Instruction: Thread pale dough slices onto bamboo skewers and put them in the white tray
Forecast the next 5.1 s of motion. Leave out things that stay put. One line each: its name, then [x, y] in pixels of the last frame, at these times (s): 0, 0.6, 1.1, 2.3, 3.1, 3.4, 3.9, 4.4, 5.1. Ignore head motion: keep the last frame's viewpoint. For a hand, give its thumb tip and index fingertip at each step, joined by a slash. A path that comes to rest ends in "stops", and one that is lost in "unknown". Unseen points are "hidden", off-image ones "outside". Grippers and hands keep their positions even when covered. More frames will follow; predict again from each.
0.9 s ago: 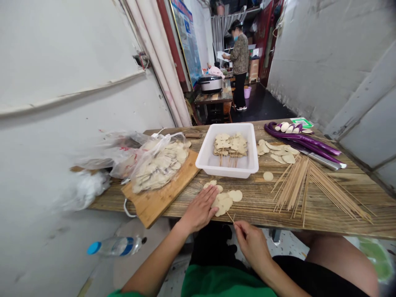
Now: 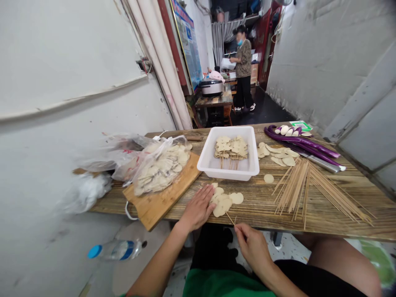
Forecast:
bamboo skewer loaded with dough slices: [220, 204] [216, 204] [217, 203] [239, 147] stops
bamboo skewer: hidden hidden hidden hidden hidden [312, 195] [328, 238] [332, 237] [329, 230]
left hand: [214, 205]/[215, 188] [186, 187]/[199, 182] [194, 183]/[202, 181] [203, 198]/[205, 191] [205, 198]/[206, 194] [242, 211]/[247, 205] [273, 178]/[270, 176] [297, 165]/[284, 160] [296, 162]/[287, 154]
right hand: [238, 227]/[233, 233] [240, 241]/[234, 237] [236, 243]/[232, 238] [237, 157]/[241, 154] [302, 182]/[309, 188] [309, 179]/[310, 186] [321, 221]/[313, 216] [327, 224]/[315, 222] [326, 225]/[316, 224]

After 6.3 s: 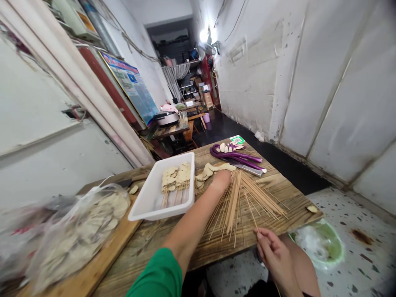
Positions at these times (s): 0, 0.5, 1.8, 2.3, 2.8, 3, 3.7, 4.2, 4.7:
bamboo skewer: [257, 229] [260, 230] [187, 277] [186, 285] [188, 287] [188, 287] [188, 285] [187, 286] [182, 285]
small round dough slice: hidden hidden [153, 249] [154, 249] [154, 251] [150, 253] [150, 252] [150, 254] [145, 255]
left hand: [228, 177]/[230, 177] [221, 165]/[225, 161] [143, 263]/[148, 249] [152, 252]/[153, 242] [153, 256]/[156, 243] [151, 257]/[149, 249] [149, 255]/[151, 246] [148, 257]/[154, 248] [141, 258]/[147, 252]
right hand: [257, 233]/[253, 229] [260, 236]/[256, 232] [187, 294]/[191, 290] outside outside outside outside outside outside

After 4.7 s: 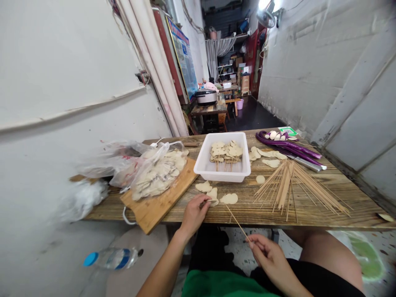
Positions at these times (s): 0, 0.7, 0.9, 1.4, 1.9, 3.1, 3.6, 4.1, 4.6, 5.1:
small round dough slice: [212, 200] [221, 198] [222, 198] [225, 199] [227, 200] [227, 199] [227, 198] [229, 198] [231, 199] [234, 201]
left hand: [209, 201]/[212, 199] [223, 200]/[221, 195] [225, 201]/[223, 196] [227, 203]/[228, 199] [229, 202]/[228, 197] [230, 197]/[228, 196] [229, 197]/[226, 194] [230, 197]/[227, 195] [233, 199]/[227, 197] [239, 203]/[232, 202]
right hand: [248, 242]/[245, 243] [250, 243]/[244, 243] [251, 243]/[244, 242] [251, 242]/[244, 240] [251, 241]/[245, 239] [251, 239]/[243, 233] [249, 237]/[242, 233] [249, 238]/[242, 234] [251, 239]/[243, 236] [251, 234]/[243, 232]

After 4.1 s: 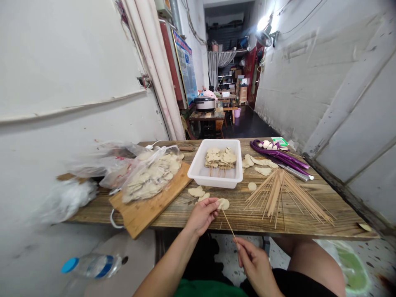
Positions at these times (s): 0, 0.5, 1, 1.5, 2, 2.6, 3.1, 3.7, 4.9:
bamboo skewer: [232, 231] [234, 231] [235, 230] [236, 220] [256, 215] [278, 216] [270, 230] [247, 239] [245, 237]
small round dough slice: [220, 204] [222, 204] [225, 206] [238, 220] [255, 212] [278, 214] [269, 227] [246, 237] [245, 234]
round dough slice: [252, 186] [252, 186] [252, 186] [252, 186] [252, 186] [255, 186] [255, 198] [229, 200] [230, 201]
left hand: [221, 203]/[219, 201] [224, 204]/[219, 203] [230, 208]/[223, 207] [239, 219]/[234, 215] [249, 211]/[249, 206] [256, 188]/[257, 186] [254, 195]/[253, 195] [229, 199]/[227, 198] [228, 199]/[227, 200]
right hand: [238, 244]/[231, 240] [239, 245]/[232, 242] [239, 241]/[232, 238] [241, 234]/[237, 237] [259, 235]/[252, 232] [284, 234]/[274, 231] [280, 253]/[271, 252] [257, 263]/[249, 263] [255, 261]/[247, 256]

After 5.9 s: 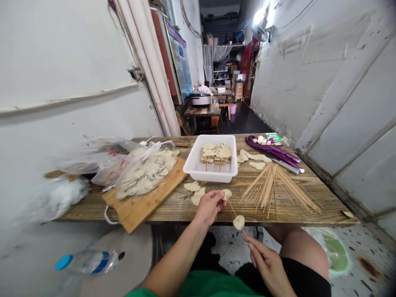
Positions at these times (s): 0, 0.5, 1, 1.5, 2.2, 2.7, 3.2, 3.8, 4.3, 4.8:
bamboo skewer: [239, 224] [240, 224] [241, 223] [240, 220] [235, 214] [244, 212] [240, 219] [236, 225] stops
small round dough slice: [239, 222] [239, 222] [241, 223] [237, 215] [235, 210] [244, 210] [238, 217] [237, 225] stops
round dough slice: [226, 194] [227, 193] [228, 194] [228, 193] [232, 200] [241, 203] [234, 210] [232, 218] stops
left hand: [226, 192]/[224, 194] [226, 191]/[224, 192] [226, 192]/[225, 192] [224, 189]/[226, 188] [234, 197]/[237, 198] [214, 197]/[214, 194] [217, 199]/[217, 198] [218, 192]/[218, 191] [218, 191]/[218, 191] [219, 192]/[221, 190]
right hand: [249, 245]/[241, 237] [251, 245]/[242, 238] [252, 246]/[243, 240] [248, 238]/[240, 232] [241, 231]/[234, 225] [252, 230]/[247, 226] [249, 237]/[243, 235] [248, 246]/[241, 241] stops

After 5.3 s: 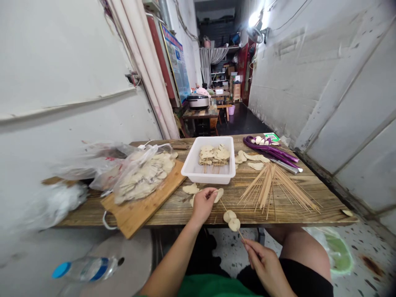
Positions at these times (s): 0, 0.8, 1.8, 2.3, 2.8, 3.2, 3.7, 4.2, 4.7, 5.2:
bamboo skewer: [235, 224] [236, 227] [237, 224] [235, 220] [233, 220] [233, 218] [269, 207] [263, 217] [239, 224] [223, 229]
small round dough slice: [235, 224] [236, 227] [237, 223] [234, 218] [232, 218] [232, 217] [270, 206] [263, 217] [239, 224] [223, 229]
round dough slice: [230, 216] [231, 218] [232, 214] [230, 210] [228, 210] [229, 208] [267, 198] [259, 207] [234, 215] [218, 221]
oblong dough slice: [218, 195] [219, 194] [222, 194] [221, 192] [223, 192] [228, 196] [264, 188] [256, 198] [228, 205] [210, 213]
pale oval dough slice: [192, 200] [192, 200] [192, 200] [192, 200] [192, 200] [192, 200] [192, 200] [202, 193] [200, 195] [200, 196]
left hand: [217, 193]/[218, 192] [220, 193]/[219, 193] [224, 195]/[224, 191] [219, 186]/[222, 187] [222, 188]/[222, 190] [228, 192]/[228, 194] [246, 195]/[247, 192] [207, 199]/[206, 195] [199, 200]/[200, 199] [200, 196]/[198, 195]
right hand: [246, 245]/[239, 238] [248, 249]/[241, 242] [247, 245]/[241, 239] [244, 240]/[237, 233] [240, 240]/[235, 236] [240, 237]/[234, 234] [277, 230]/[271, 224] [273, 241]/[266, 234] [250, 246]/[243, 241] [237, 248]/[230, 246]

